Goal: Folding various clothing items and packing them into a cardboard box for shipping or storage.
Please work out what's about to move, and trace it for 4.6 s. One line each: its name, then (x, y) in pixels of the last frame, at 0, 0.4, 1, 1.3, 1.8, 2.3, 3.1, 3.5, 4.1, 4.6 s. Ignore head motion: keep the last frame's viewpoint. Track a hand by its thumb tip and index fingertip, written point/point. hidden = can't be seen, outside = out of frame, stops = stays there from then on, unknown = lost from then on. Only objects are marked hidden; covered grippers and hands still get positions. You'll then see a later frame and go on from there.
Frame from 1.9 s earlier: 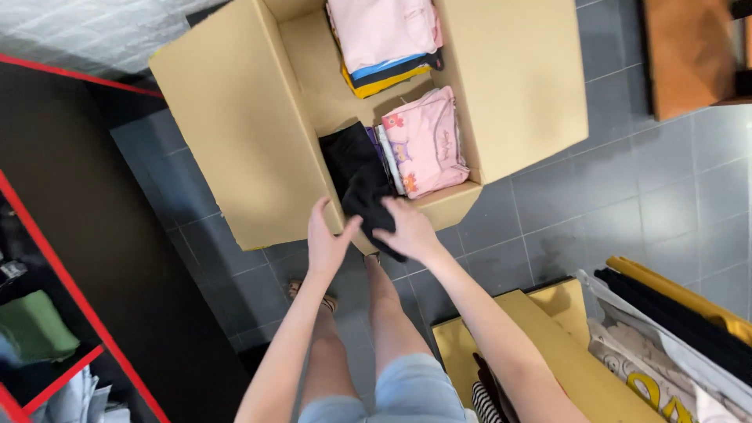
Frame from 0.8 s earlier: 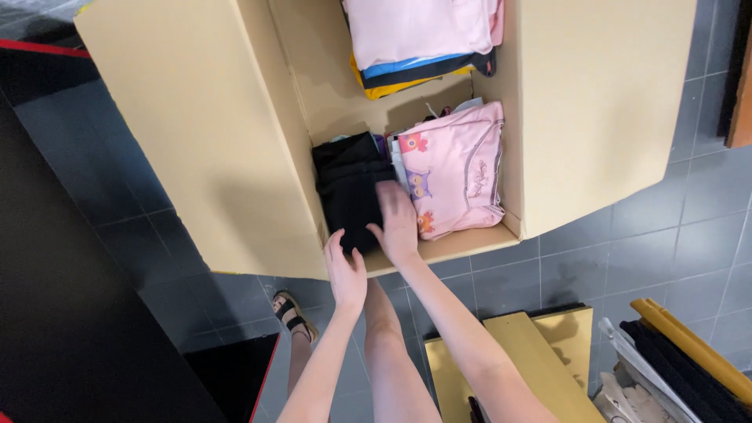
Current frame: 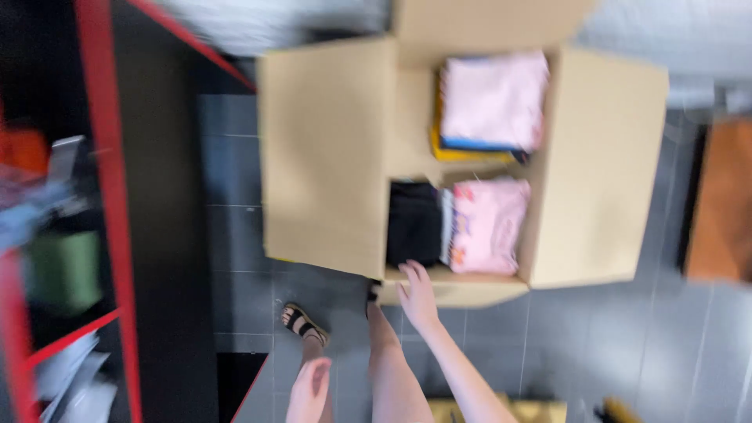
left hand: (325, 373)/(331, 361) outside outside outside outside outside outside outside outside outside
right hand: (400, 284)/(400, 266) (274, 324)/(266, 319) outside outside outside outside outside outside (54, 319)/(60, 310) outside

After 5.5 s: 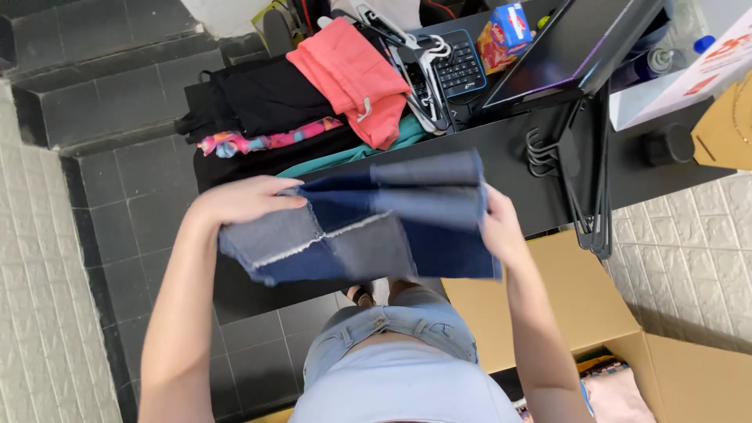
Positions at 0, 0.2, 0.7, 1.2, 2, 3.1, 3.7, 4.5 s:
patchwork denim garment: (358, 223) (370, 206) (377, 212) (356, 214) (375, 205) (357, 217) (355, 217) (384, 227)
left hand: (303, 197)/(304, 194) (315, 180)/(313, 166) (306, 230)/(281, 229) (321, 206)/(303, 213) (399, 223)/(392, 204) (377, 182)/(379, 158) (343, 222)/(333, 225) (366, 210)/(364, 207)
right hand: (463, 203)/(456, 193) (454, 188)/(455, 195) (454, 211)/(460, 202) (388, 244)/(375, 217) (458, 223)/(455, 203) (405, 246)/(406, 237) (405, 212)/(399, 184) (404, 215)/(416, 189)

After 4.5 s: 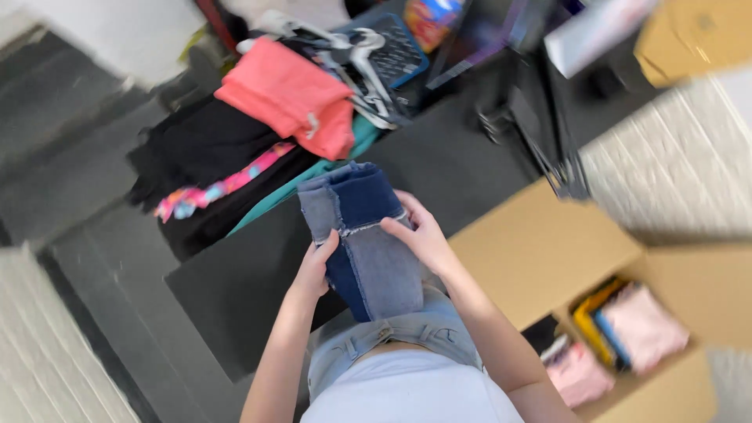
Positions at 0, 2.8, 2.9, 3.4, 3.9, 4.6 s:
patchwork denim garment: (362, 239) (633, 281) (637, 291) (608, 336) (574, 332) (576, 332)
left hand: (338, 229)/(337, 224) (438, 287)/(439, 286) (454, 277)/(454, 284) (563, 320)/(555, 300) (535, 307)/(538, 295) (510, 315)/(542, 324)
right hand: (375, 224)/(380, 194) (599, 286)/(582, 285) (598, 299)/(583, 296) (537, 340)/(544, 354) (512, 334)/(508, 342) (501, 329)/(532, 331)

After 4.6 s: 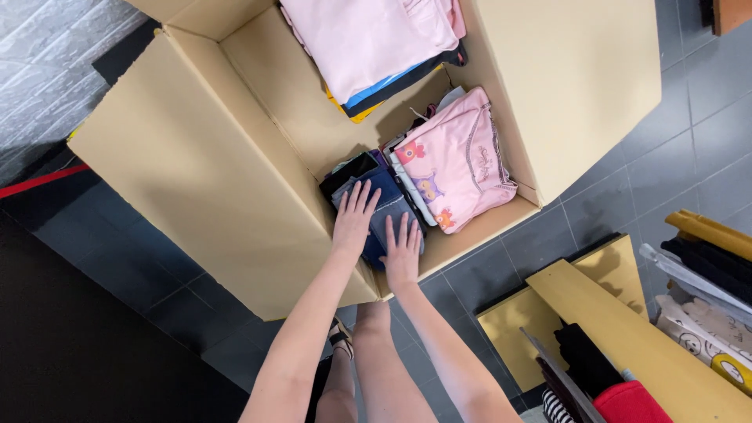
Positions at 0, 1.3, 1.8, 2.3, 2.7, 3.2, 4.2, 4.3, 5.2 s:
patchwork denim garment: (376, 211) (353, 289) stops
left hand: (365, 233)/(380, 189) outside outside outside outside outside outside outside outside
right hand: (382, 260)/(388, 216) outside outside outside outside outside outside outside outside

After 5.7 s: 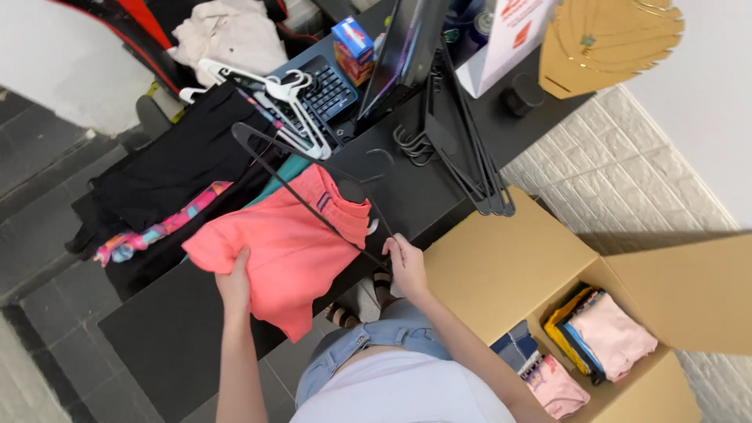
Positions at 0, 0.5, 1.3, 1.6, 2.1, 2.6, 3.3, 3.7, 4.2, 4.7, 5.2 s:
coral pink shorts: (286, 247) (297, 245) (292, 238) (296, 242) (302, 243) (299, 243) (307, 240) (308, 254) (298, 260) (302, 256) (267, 275)
black plastic hanger: (327, 194) (317, 176) (479, 134) (459, 133) (458, 138) (458, 138) (458, 138) (458, 138) hidden hidden hidden
left hand: (250, 244)/(228, 243) (348, 246)/(323, 208) (353, 245)/(333, 209) (352, 242)/(332, 211) (287, 296)/(251, 302) (244, 312)/(232, 317) (284, 357)/(292, 326) (269, 307)/(271, 311) (252, 317)/(236, 310) (305, 298)/(280, 276) (225, 288)/(231, 274)
right hand: (391, 240)/(385, 254) (390, 221)/(380, 237) (489, 204)/(489, 189) (468, 184)/(466, 172) (358, 217)/(374, 187) (358, 224)/(360, 206) (317, 315)/(307, 308) (312, 287)/(305, 274) (341, 244)/(356, 219) (339, 249)/(345, 223) (243, 357)/(246, 318)

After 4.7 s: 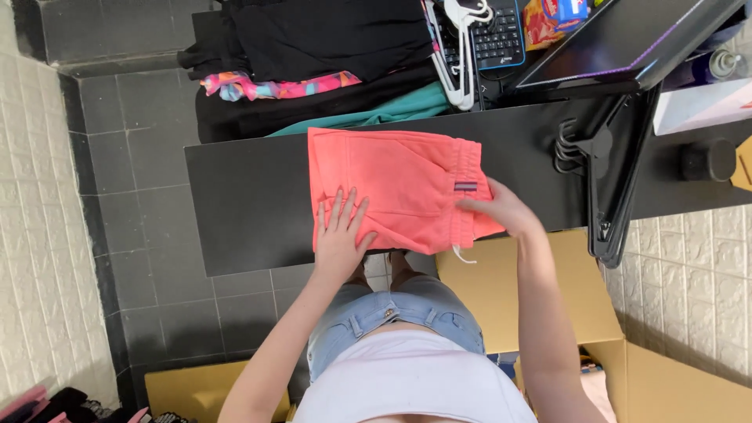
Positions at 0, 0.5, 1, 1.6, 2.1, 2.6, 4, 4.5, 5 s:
coral pink shorts: (397, 190) (356, 190) (357, 187) (379, 205) (421, 327) outside (485, 356) (490, 360) (492, 360)
left hand: (379, 231)/(370, 198) (331, 183)/(331, 171) (336, 192)/(309, 175) (378, 216)/(367, 196) (401, 336)/(422, 305) outside/(471, 394) (444, 341)/(432, 327) (437, 339)/(430, 330) (443, 342)/(431, 328)
right hand: (452, 208)/(462, 184) (316, 255)/(327, 220) (348, 214)/(342, 183) (383, 228)/(405, 196) (430, 363)/(439, 340) outside (455, 351)/(485, 339) (456, 359)/(488, 346) (460, 355)/(493, 347)

